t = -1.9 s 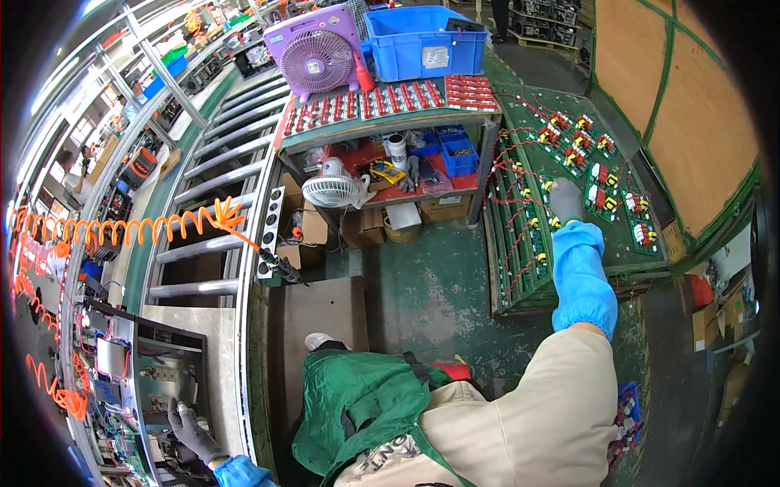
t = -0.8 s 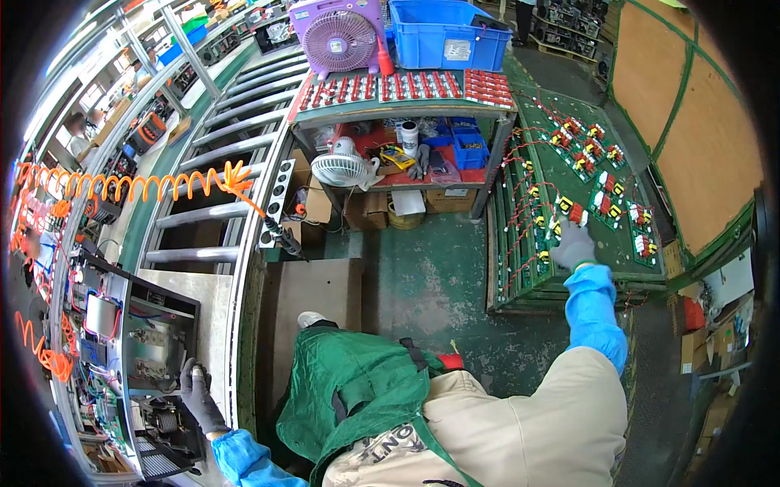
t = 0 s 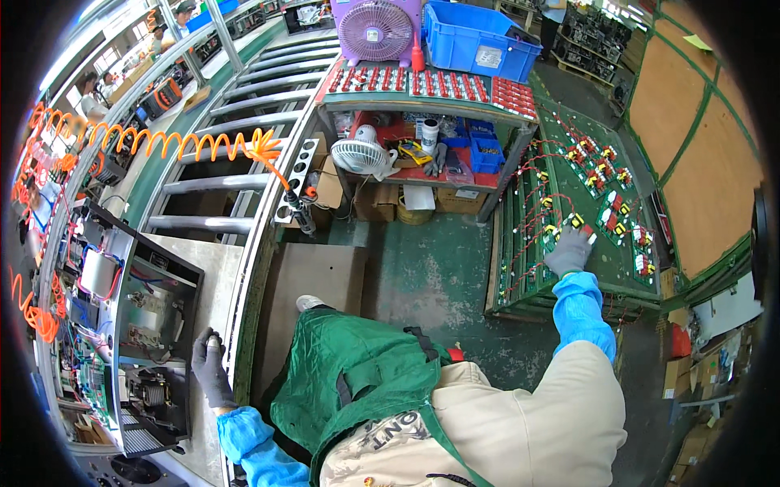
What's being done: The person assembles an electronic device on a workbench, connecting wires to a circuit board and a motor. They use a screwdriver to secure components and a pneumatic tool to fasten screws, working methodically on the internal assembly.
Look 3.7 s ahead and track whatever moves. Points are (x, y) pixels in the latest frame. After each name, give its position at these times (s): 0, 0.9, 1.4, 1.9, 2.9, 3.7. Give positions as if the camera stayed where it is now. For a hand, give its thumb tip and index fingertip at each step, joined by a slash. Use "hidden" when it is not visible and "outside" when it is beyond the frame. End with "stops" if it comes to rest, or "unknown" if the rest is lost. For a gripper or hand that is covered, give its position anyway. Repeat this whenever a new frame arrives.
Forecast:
small green circuit board with red and yellow components: (579, 228) (580, 237) (393, 274) (197, 344) (139, 334) (144, 323)
left hand: (211, 341)/(209, 329) (217, 346)/(216, 336) (313, 328)/(303, 305) (256, 337)/(230, 322) (172, 331)/(167, 333) (166, 331)/(163, 337)
right hand: (551, 253)/(568, 235) (537, 257)/(564, 236) (407, 242)/(406, 244) (230, 307)/(230, 316) (165, 290)/(173, 288) (178, 286)/(182, 289)

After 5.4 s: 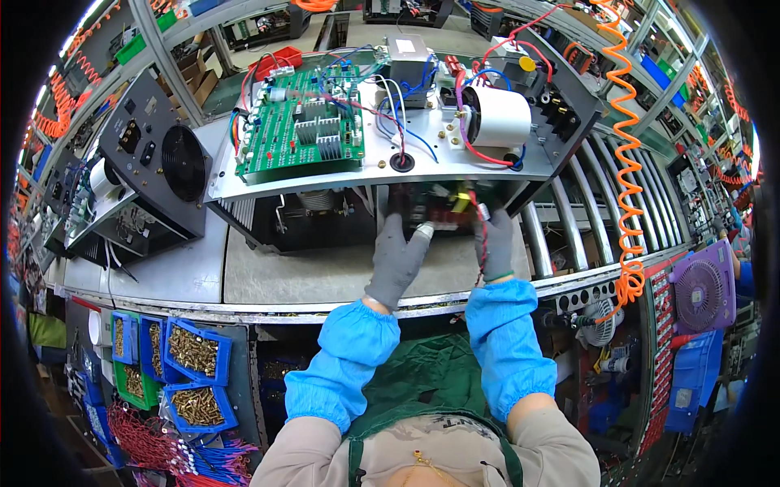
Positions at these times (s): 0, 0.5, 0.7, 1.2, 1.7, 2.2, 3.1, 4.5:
small green circuit board with red and yellow components: (444, 207) (432, 201) stops
pneumatic screwdriver with orange coiled hose: (561, 320) (561, 320) (561, 320) (561, 320) (522, 338) (465, 359) (425, 386) (438, 347)
left hand: (425, 226)/(410, 222) (423, 244)/(404, 225) (424, 259)/(409, 235) (432, 239)/(418, 225) (447, 311)/(446, 294) (420, 377)/(424, 357) (145, 366)/(140, 367) (371, 265)/(377, 257)
right hand: (472, 215)/(471, 203) (462, 205)/(468, 189) (461, 203)/(469, 189) (477, 247)/(481, 238) (577, 326)/(589, 309) (471, 392)/(451, 353) (431, 393)/(412, 377) (439, 382)/(444, 323)

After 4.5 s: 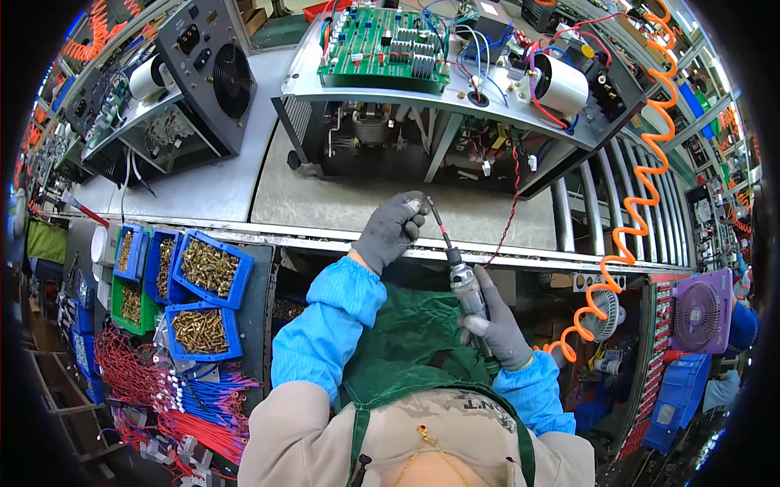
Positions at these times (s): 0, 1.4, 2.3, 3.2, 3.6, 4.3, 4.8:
pneumatic screwdriver with orange coiled hose: (468, 293) (476, 248) (466, 235) (467, 245) (461, 285) (469, 280) (472, 274)
handful of brass screws: (424, 201) hidden hidden hidden (447, 187) (444, 184) (445, 181)
left hand: (414, 202)/(420, 196) (435, 200)/(444, 198) (476, 178)/(482, 180) (477, 185)/(484, 187) (444, 179)/(448, 188) (447, 169)/(456, 185) (447, 165)/(453, 182)
right hand: (469, 324)/(477, 270) (495, 268)/(487, 236) (487, 243)/(484, 216) (492, 253)/(482, 223) (486, 298)/(484, 258) stops

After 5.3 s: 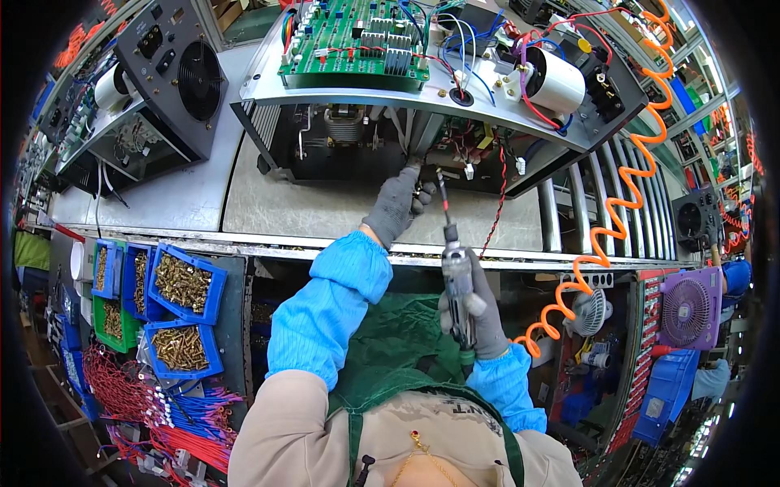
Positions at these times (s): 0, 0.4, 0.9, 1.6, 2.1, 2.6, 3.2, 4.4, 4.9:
pneumatic screwdriver with orange coiled hose: (457, 284) (457, 254) (450, 254) (457, 302) (463, 307) (468, 289) (470, 252) (446, 257) (509, 293)
handful of brass screws: (419, 189) hidden hidden (426, 186) (428, 190) (435, 183) hidden hidden (458, 198)
left hand: (420, 162)/(427, 184) (423, 183)/(432, 194) (414, 181)/(423, 189) (421, 176)/(434, 186) (431, 178)/(441, 195) (438, 182)/(436, 173) (438, 165)/(436, 158) (423, 208)/(427, 209) (454, 188)/(460, 194)
right hand: (467, 295)/(467, 251) (456, 265)/(471, 223) (460, 252)/(461, 219) (460, 313)/(465, 267) (487, 317)/(462, 275) (468, 300)/(476, 257) (468, 267)/(478, 224) (446, 254)/(457, 221) (504, 309)/(520, 264)

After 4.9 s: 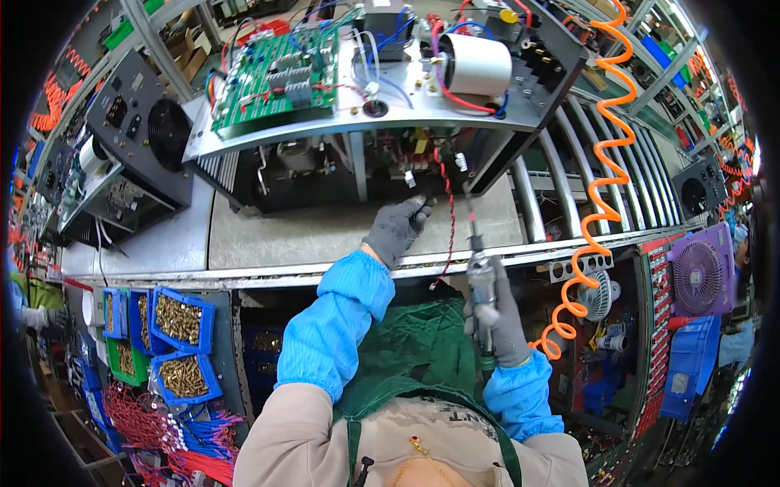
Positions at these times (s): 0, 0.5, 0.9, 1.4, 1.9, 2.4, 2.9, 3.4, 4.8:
pneumatic screwdriver with orange coiled hose: (483, 295) (468, 292) (461, 276) (457, 265) (459, 264) (458, 260) (448, 260) (448, 260) (472, 302)
left hand: (417, 195)/(425, 201) (432, 190)/(438, 194) (419, 190)/(412, 193) (415, 198)/(408, 198) (416, 193)/(418, 184) (422, 191)/(418, 185) (414, 206)/(411, 207) (416, 210)/(412, 207) (432, 182)/(444, 188)
right hand: (477, 312)/(493, 262) (467, 312)/(473, 268) (464, 289)/(467, 250) (458, 279)/(462, 242) (459, 279)/(463, 238) (458, 273)/(461, 235) (451, 264)/(454, 231) (457, 265)/(456, 233) (485, 308)/(470, 270)

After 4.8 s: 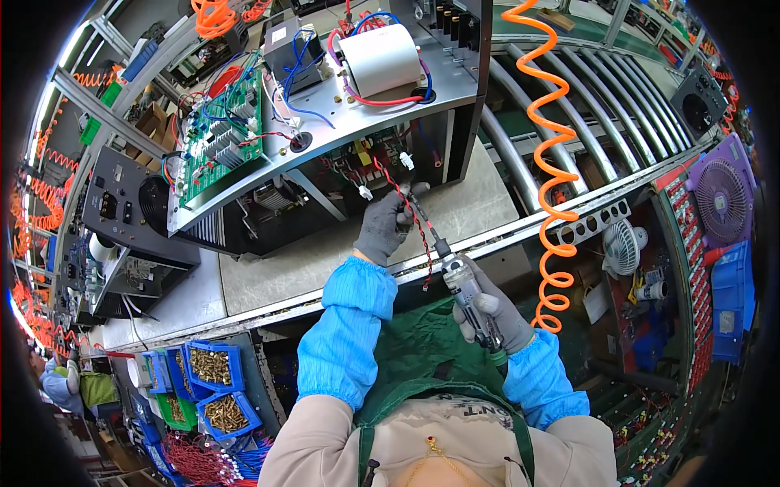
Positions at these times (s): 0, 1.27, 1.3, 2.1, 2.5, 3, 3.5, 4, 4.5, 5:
pneumatic screwdriver with orange coiled hose: (468, 296) (481, 286) (478, 289) (458, 275) (456, 260) (441, 258) (438, 256) (432, 257) (470, 293) (468, 294)
handful of brass screws: (407, 200) hidden hidden hidden hidden hidden hidden hidden (423, 194) (423, 190)
left hand: (403, 183)/(420, 184) (425, 164)/(419, 164) (422, 165)/(414, 165) (434, 174)/(417, 173) (435, 167)/(419, 173) (411, 156)/(419, 159) (412, 151)/(417, 148) (423, 198)/(431, 196) (415, 182)/(424, 189) (414, 182)/(422, 180)
right hand: (478, 301)/(463, 262) (490, 294)/(483, 253) (490, 295)/(482, 253) (463, 292)/(457, 240) (454, 264)/(453, 214) (467, 238)/(430, 238) (440, 246)/(431, 220) (437, 249)/(430, 221) (472, 301)/(475, 257) (469, 301)/(472, 258)

